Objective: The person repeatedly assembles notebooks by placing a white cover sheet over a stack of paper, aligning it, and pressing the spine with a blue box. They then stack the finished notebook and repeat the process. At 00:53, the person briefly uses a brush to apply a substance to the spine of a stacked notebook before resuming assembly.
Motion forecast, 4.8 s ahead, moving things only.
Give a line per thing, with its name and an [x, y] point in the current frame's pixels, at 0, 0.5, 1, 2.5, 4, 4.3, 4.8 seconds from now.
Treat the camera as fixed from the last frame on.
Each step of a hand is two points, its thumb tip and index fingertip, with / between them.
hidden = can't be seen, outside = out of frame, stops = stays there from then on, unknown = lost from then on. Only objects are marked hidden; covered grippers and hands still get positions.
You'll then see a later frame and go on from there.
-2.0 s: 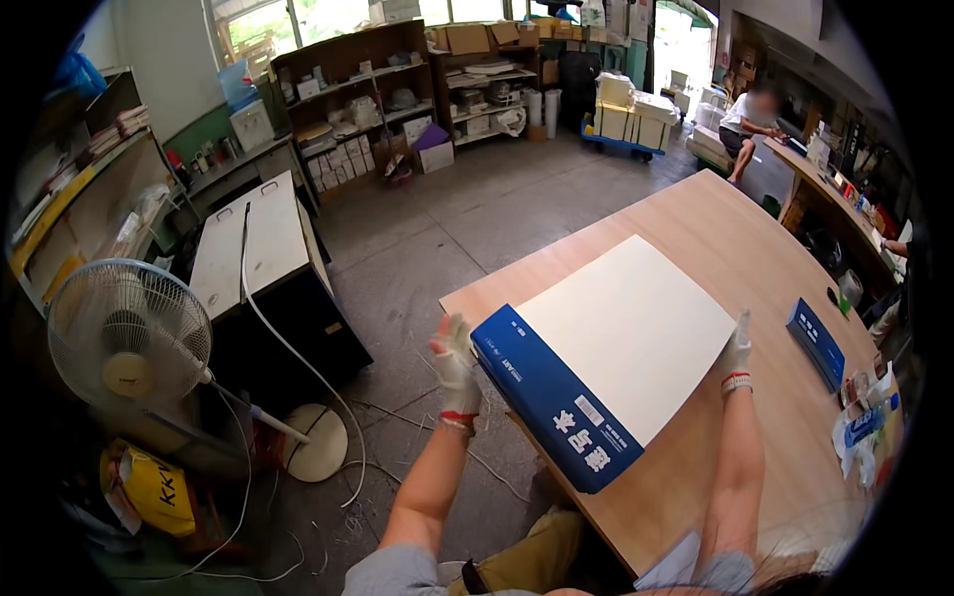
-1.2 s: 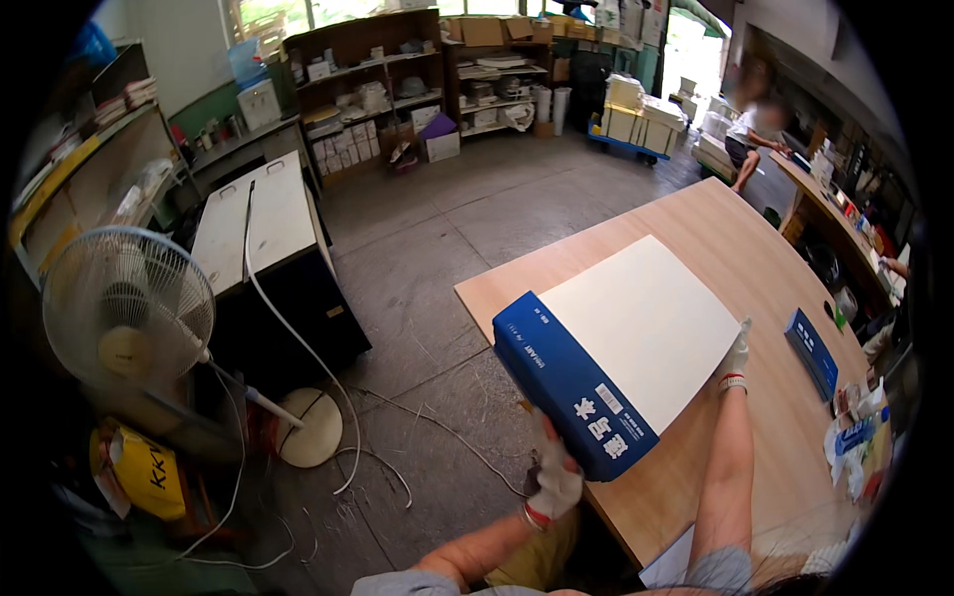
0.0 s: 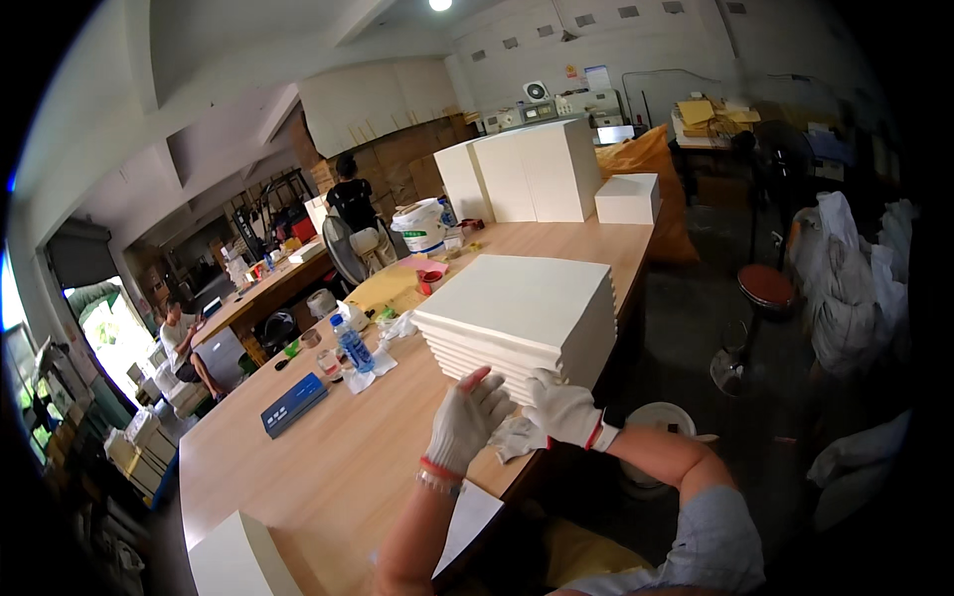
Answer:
white paper pad with blue header: [517, 298] [519, 301] [501, 285] [390, 485] [379, 481] stops
left hand: [467, 383]/[486, 377] [484, 333]/[525, 338] [476, 312]/[483, 307] [403, 585]/[374, 569] [385, 556]/[377, 557] [386, 555]/[372, 554] [389, 543]/[435, 498]
right hand: [529, 411]/[530, 394] [525, 417]/[534, 395] [527, 412]/[529, 392] [442, 468]/[447, 463] [449, 497]/[455, 487] [447, 495]/[453, 484] [498, 441]/[497, 440]

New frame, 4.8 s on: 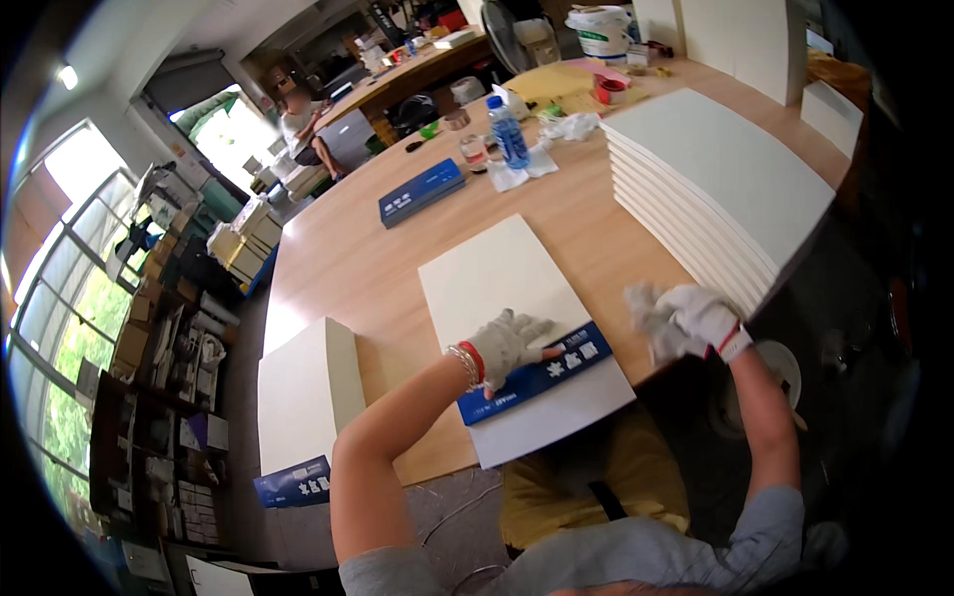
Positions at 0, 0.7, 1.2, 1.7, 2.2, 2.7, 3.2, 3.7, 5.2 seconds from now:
white paper pad with blue header: [505, 307] [511, 297] [505, 307] [499, 313] [305, 382] [292, 428] [293, 404] stops
white paper pad with blue header: [726, 164] [726, 164] [726, 164] [726, 164] [726, 164] [726, 164] [726, 164] [726, 164] [517, 311]
loose white work glove: [656, 320] [455, 425] [655, 289] stops
left hand: [486, 390]/[558, 352] [510, 375]/[565, 353] [482, 391]/[527, 351] [495, 385]/[501, 404] [312, 470]/[287, 464] [291, 487]/[276, 504] [508, 454]/[461, 435] [698, 214]/[705, 236] [453, 357]/[453, 354]
right hand: [655, 314]/[654, 312] [487, 439]/[448, 421] [590, 303]/[599, 289] [552, 281]/[546, 292] [383, 340]/[385, 333] [331, 387]/[330, 362] [416, 402]/[389, 395] [730, 326]/[730, 304] [569, 302]/[577, 305]

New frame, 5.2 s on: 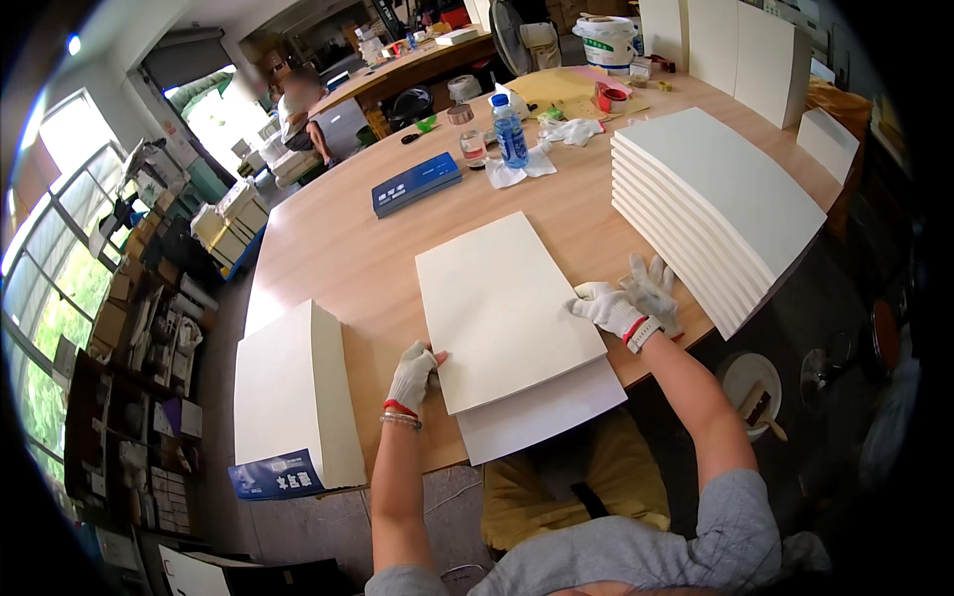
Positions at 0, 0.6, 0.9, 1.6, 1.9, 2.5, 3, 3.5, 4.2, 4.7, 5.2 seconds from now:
white paper pad with blue header: [507, 308] [502, 313] [502, 313] [500, 311] [505, 304] [502, 302] [504, 296] [507, 290] [502, 304] [445, 325] [259, 424]
loose white work glove: [653, 292] [653, 292] [653, 292] [653, 292] [653, 292] [653, 292] [458, 418] [455, 422] [664, 314] stops
left hand: [444, 350]/[443, 348] [467, 438]/[447, 409] [467, 439]/[447, 410] [498, 449]/[499, 392] [467, 402]/[460, 395] [481, 386]/[542, 345] [503, 376]/[556, 354] [496, 381]/[554, 353] [514, 400]/[520, 398] [441, 390]/[441, 410] [267, 474]/[242, 490]
right hand: [563, 302]/[570, 305] [565, 308]/[574, 308] [565, 310]/[575, 309] [574, 349]/[574, 341] [565, 359]/[574, 346] [588, 317]/[590, 291] [476, 428]/[471, 417] [458, 434]/[464, 428] [561, 295]/[576, 288] [514, 280]/[506, 274] [303, 370]/[323, 358]

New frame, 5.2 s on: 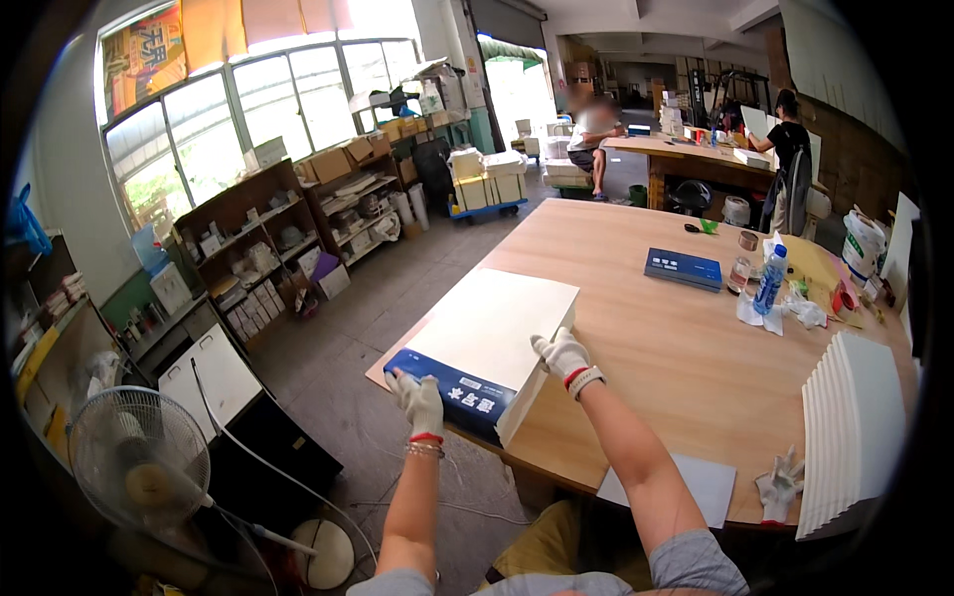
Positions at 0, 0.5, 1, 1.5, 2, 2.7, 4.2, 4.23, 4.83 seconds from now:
white paper pad with blue header: [489, 340] [529, 329] stops
white paper pad with blue header: [872, 422] [872, 422] [872, 422] [882, 419] [872, 393] [688, 412] [703, 404] stops
left hand: [429, 375]/[391, 366] [441, 370]/[405, 363] [828, 438]/[830, 452] [865, 412]/[865, 447] [842, 380]/[845, 385] [637, 409]/[635, 405] [616, 495]/[658, 455] [616, 492]/[657, 458] [629, 448]/[618, 437]
right hand: [539, 334]/[556, 338] [587, 370]/[582, 359] [812, 499]/[831, 490] [800, 505]/[833, 483] [819, 504]/[832, 488] [732, 440]/[730, 442] [724, 470]/[720, 470] [725, 469]/[720, 470] [706, 466]/[719, 469]

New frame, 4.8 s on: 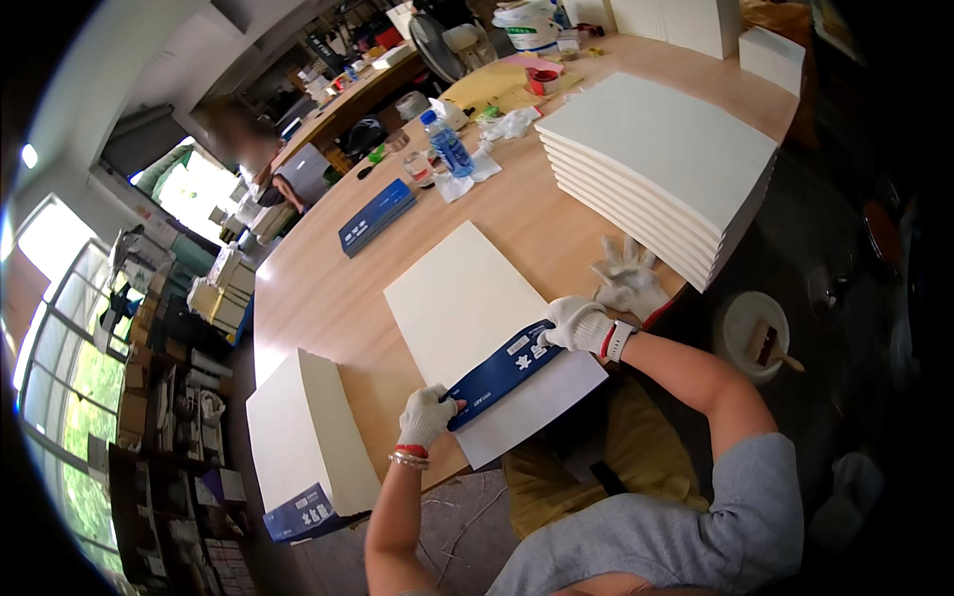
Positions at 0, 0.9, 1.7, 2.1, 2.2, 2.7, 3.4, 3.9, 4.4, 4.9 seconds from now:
white paper pad with blue header: [471, 317] [457, 305] [465, 313] [458, 325] [459, 327] [296, 412] [283, 443] [273, 436] stops
white paper pad with blue header: [665, 140] [665, 140] [665, 140] [665, 140] [665, 140] [665, 140] [665, 140] [665, 140] [670, 131] [636, 122]
loose white work glove: [630, 282] [448, 437] [628, 271] [631, 281] stops
left hand: [462, 404]/[448, 405] [477, 391]/[534, 348] [468, 385]/[511, 348] [470, 402]/[500, 401] [476, 391]/[482, 407] [327, 486]/[310, 476] [301, 504]/[282, 518] [565, 245]/[581, 237] [645, 147]/[668, 172] [598, 159]/[605, 150]
right hand: [540, 341]/[556, 326] [460, 449]/[457, 432] [581, 276]/[584, 254] [519, 295]/[527, 299] [523, 285]/[524, 285] [386, 343]/[382, 336] [333, 378]/[333, 387] [646, 296]/[657, 273] [686, 333]/[685, 313] [662, 324]/[643, 310]

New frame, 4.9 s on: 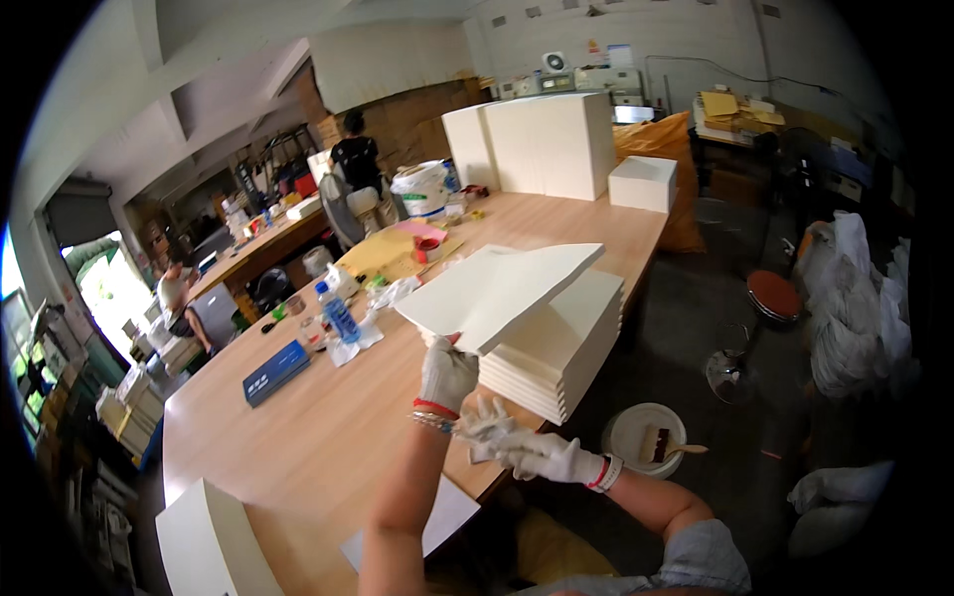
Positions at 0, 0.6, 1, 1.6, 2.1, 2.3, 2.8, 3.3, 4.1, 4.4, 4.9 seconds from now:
white paper pad with blue header: [492, 291] [375, 467] [371, 470] [368, 469] [356, 467] stops
loose white work glove: [484, 428] [484, 428] [484, 428] [484, 428] [484, 428] [484, 428] [484, 428] [484, 428] [390, 533] [410, 521] [502, 422]
left hand: [452, 331]/[458, 322] [332, 511]/[331, 500] [329, 520]/[325, 519] [377, 576]/[345, 552] [395, 573]/[352, 531] [394, 577]/[367, 529] [356, 536]/[348, 539] [362, 528]/[411, 486] [370, 526]/[418, 492] [369, 529]/[416, 491] [393, 545]/[387, 531]
right hand: [515, 459]/[498, 450] [423, 445]/[427, 440] [418, 450]/[422, 441] [420, 454]/[426, 442] [421, 472]/[421, 467] [426, 484]/[424, 479] [421, 489]/[433, 477] [445, 437]/[441, 419] [413, 544]/[364, 537] [430, 531]/[390, 526] [405, 449]/[421, 434]

